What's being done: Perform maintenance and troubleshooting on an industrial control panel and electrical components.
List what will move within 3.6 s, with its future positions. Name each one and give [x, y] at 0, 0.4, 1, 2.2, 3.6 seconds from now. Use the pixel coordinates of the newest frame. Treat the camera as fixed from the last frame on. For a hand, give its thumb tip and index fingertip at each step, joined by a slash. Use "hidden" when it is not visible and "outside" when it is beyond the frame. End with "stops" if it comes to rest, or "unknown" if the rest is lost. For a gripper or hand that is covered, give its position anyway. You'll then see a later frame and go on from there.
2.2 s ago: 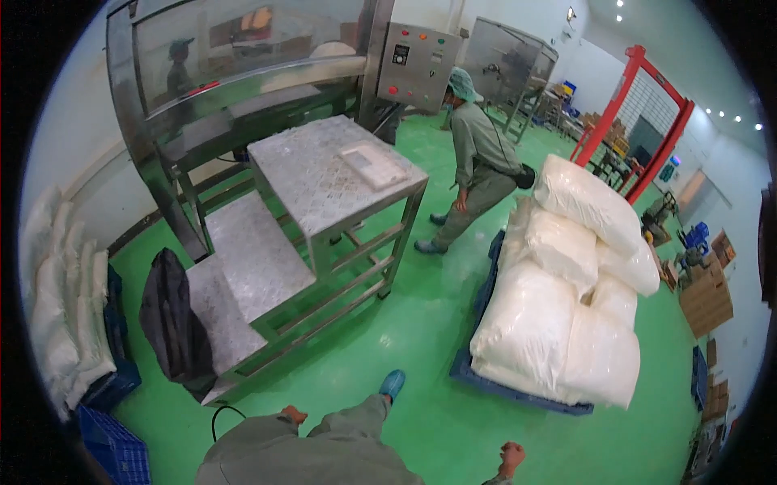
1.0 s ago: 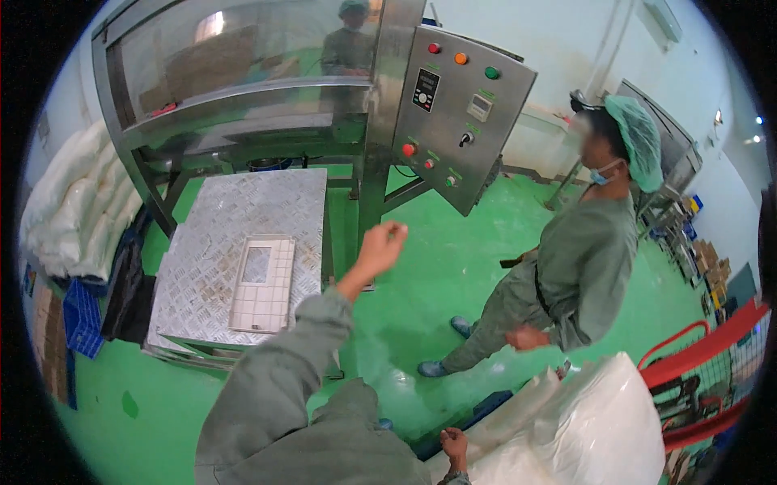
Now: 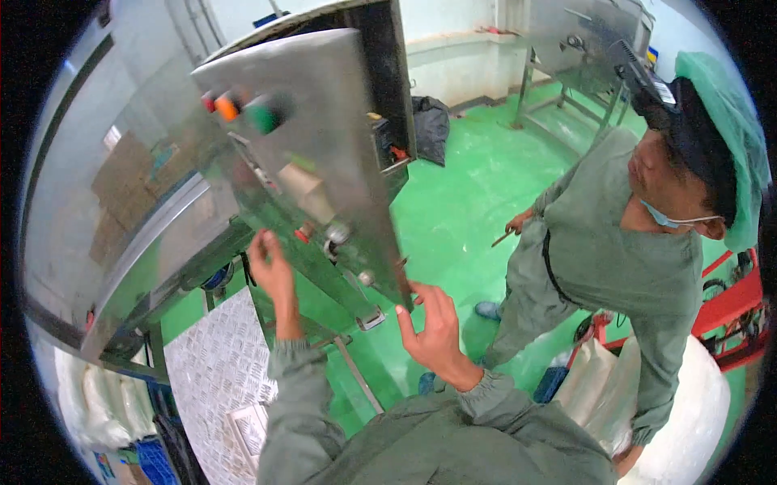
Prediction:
steel control panel door: [318, 170] [209, 230] [200, 245] [195, 296] [192, 267]
left hand: [269, 238]/[264, 236] [380, 347]/[244, 358] [366, 341]/[261, 376] [381, 382]/[371, 378] [351, 356]/[280, 373]
right hand: [402, 309]/[415, 283] [379, 270]/[384, 265] [348, 97]/[342, 87] [355, 89]/[353, 84] [377, 288]/[387, 281]

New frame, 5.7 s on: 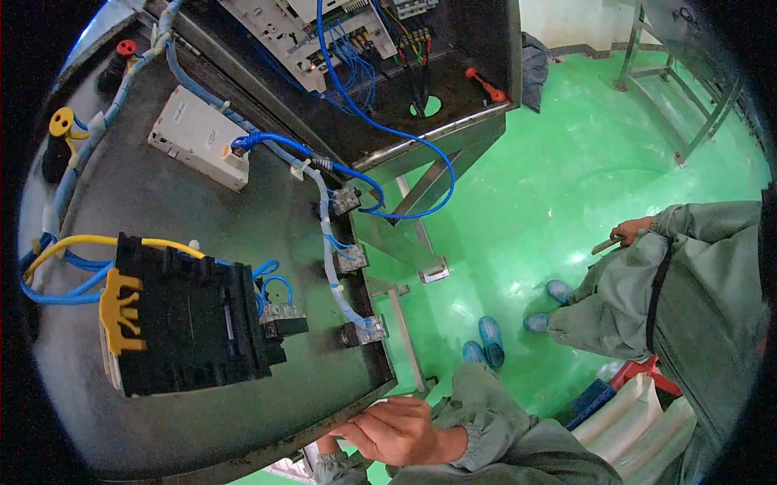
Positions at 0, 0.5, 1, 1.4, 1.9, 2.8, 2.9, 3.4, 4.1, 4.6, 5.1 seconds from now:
steel control panel door: [194, 261] [192, 261] [160, 265] [179, 248] [364, 88] [394, 64] [393, 61] [378, 64] [373, 69] [383, 58] [395, 50]
right hand: [335, 428]/[354, 426] [338, 424]/[356, 425] [340, 417]/[373, 422] [353, 408]/[392, 418] [437, 384]/[453, 380] [519, 332]/[527, 320] [519, 333]/[527, 320] [521, 330]/[531, 319] [509, 342]/[519, 327] [520, 333]/[527, 319] [526, 329]/[533, 318]

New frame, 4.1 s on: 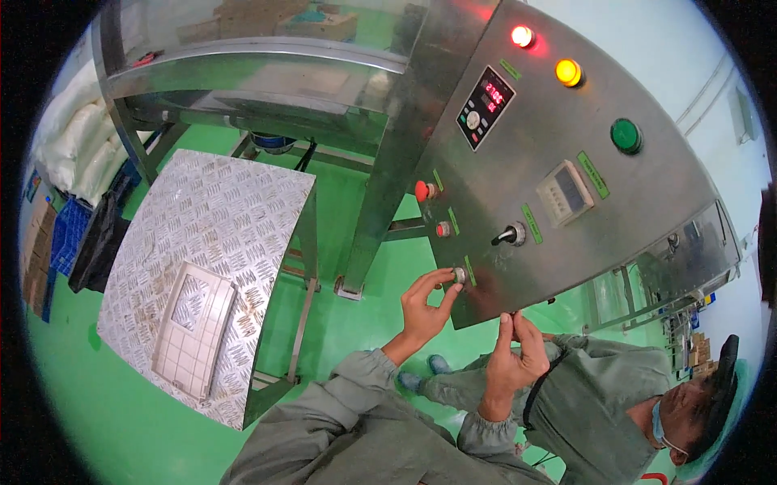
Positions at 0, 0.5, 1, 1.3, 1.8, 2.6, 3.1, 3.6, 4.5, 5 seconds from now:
left hand: [457, 287]/[452, 274] [460, 286]/[456, 279] [462, 287]/[458, 280] [466, 286]/[463, 280] [466, 277]/[463, 270] [504, 244]/[504, 233] [503, 242]/[505, 232] [489, 245]/[507, 229] [494, 239]/[505, 229] [471, 246]/[473, 231]

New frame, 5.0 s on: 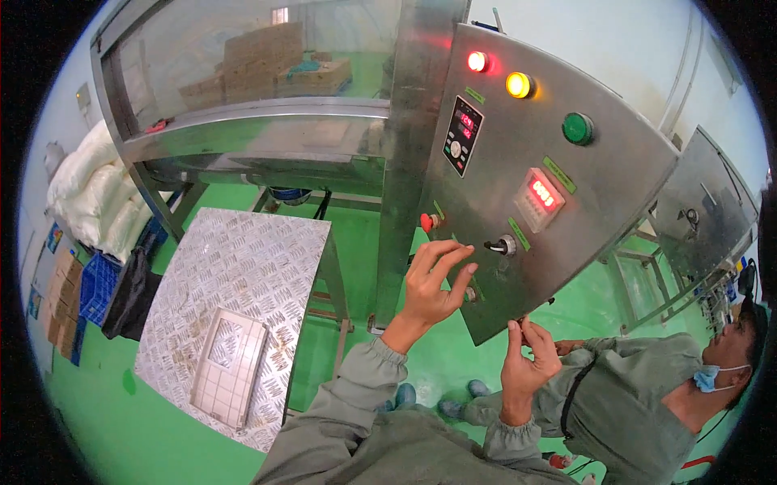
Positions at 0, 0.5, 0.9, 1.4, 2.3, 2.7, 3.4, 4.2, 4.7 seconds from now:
steel control panel door: [529, 182] [523, 182] [521, 181] [517, 180] [515, 182] [516, 182] [427, 176] [408, 177] [402, 177]
left hand: [472, 265]/[470, 251] [495, 306]/[488, 287] [498, 315]/[493, 296] [505, 317]/[495, 298] [508, 319]/[494, 304] [507, 319]/[488, 314] [447, 321]/[420, 323] [412, 317]/[384, 323] [408, 317]/[383, 322]
right hand: [515, 324]/[525, 316] [514, 324]/[524, 316] [513, 325]/[526, 313] [506, 329]/[519, 325] [501, 333]/[511, 334] [501, 332]/[510, 335] [448, 353]/[457, 354] [427, 369]/[437, 369] [417, 370]/[427, 371]

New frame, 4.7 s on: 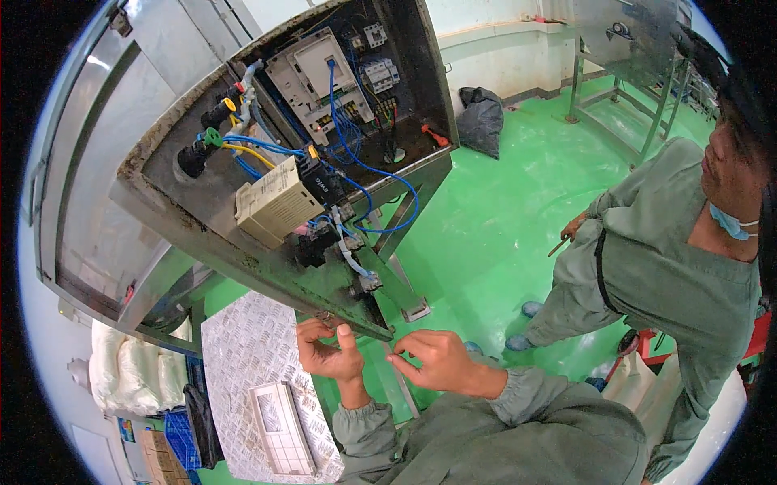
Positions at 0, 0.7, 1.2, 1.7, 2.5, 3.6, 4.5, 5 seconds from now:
right hand: [393, 358]/[404, 353] [392, 366]/[403, 358] [394, 363]/[403, 357] [395, 363]/[404, 356] [401, 361]/[412, 353] stops

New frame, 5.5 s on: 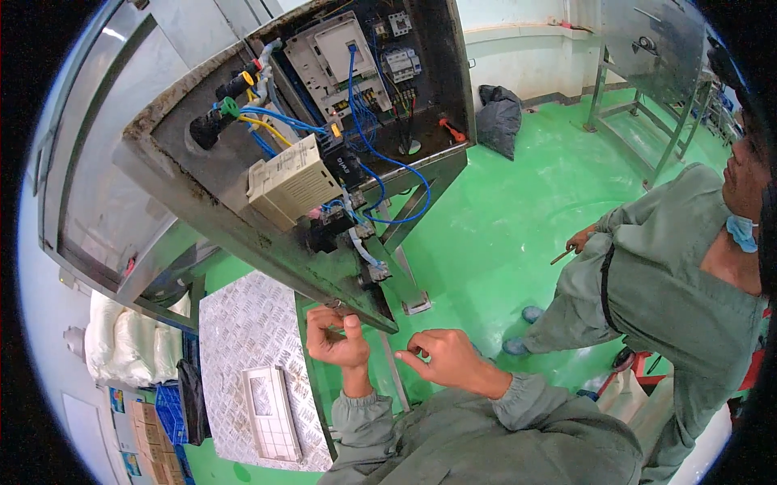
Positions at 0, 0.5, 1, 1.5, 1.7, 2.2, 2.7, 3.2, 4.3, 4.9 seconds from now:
steel control panel door: [266, 204] [264, 204] [265, 202] [266, 201] [264, 202] [263, 201] [266, 200] [276, 195] [294, 182] [368, 126]
left hand: [350, 314]/[340, 324] [352, 314]/[340, 324] [349, 315]/[339, 325] [351, 314]/[339, 325] [350, 314]/[339, 324] [351, 314]/[340, 324] [354, 314]/[340, 323] [377, 311]/[345, 323] [382, 298]/[363, 305] [423, 293]/[398, 301]
right hand: [401, 356]/[415, 353] [402, 355]/[418, 352] [403, 353]/[420, 352] [403, 353]/[420, 353] [402, 355]/[421, 355] [401, 354]/[421, 355] [402, 353]/[422, 355] [401, 353]/[419, 352] [429, 346]/[446, 347] [445, 305]/[459, 302]

